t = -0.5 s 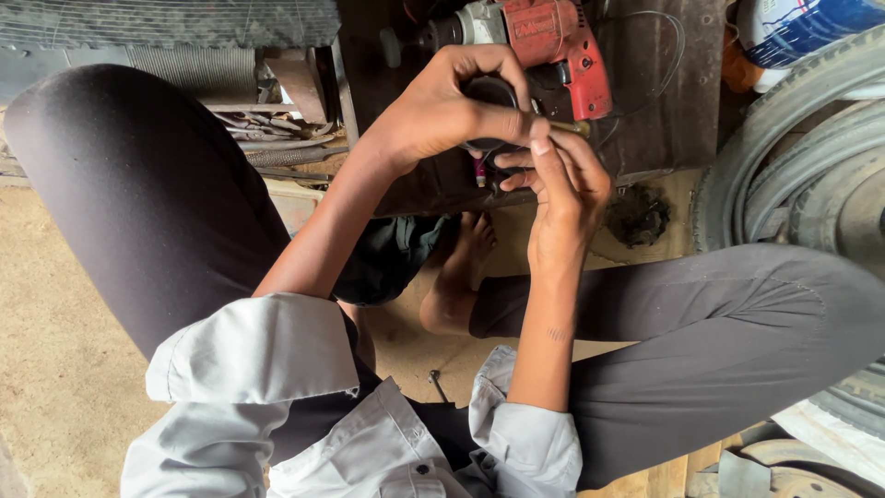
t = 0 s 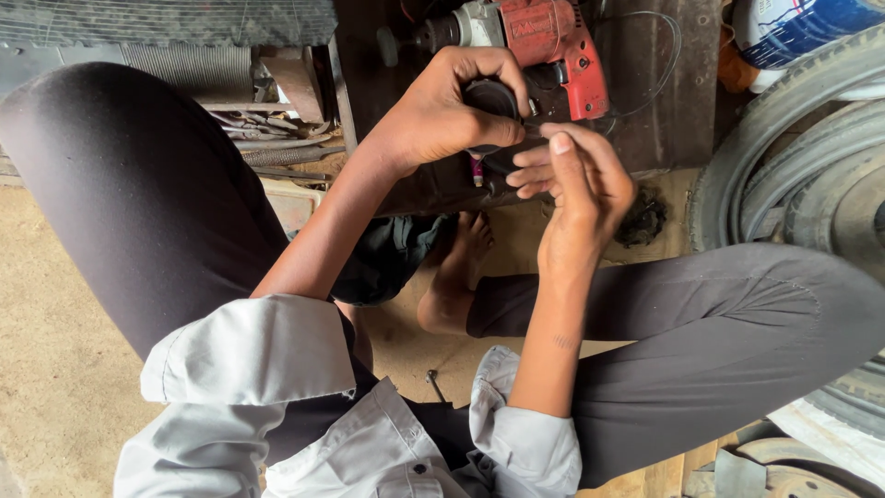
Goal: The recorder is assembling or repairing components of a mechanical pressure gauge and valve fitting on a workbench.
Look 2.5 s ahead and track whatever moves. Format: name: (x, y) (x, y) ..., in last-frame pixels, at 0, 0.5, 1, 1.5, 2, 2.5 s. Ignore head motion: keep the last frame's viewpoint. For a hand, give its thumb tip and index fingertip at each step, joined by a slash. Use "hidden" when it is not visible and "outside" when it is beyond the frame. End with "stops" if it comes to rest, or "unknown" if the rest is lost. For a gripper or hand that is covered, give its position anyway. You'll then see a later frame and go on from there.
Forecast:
black round pressure gauge with brass stem: (492, 111) (496, 116) (494, 151) (488, 141) (474, 91) (489, 138)
left hand: (518, 133)/(516, 115) (518, 142)/(519, 123) (505, 191)/(508, 170) (506, 186)/(512, 157) (496, 114)/(482, 87) (504, 178)/(494, 139)
right hand: (563, 137)/(549, 127) (571, 135)/(559, 125) (541, 158)/(537, 154) (527, 155)/(521, 156) (492, 152)/(489, 142) (539, 144)/(538, 138)

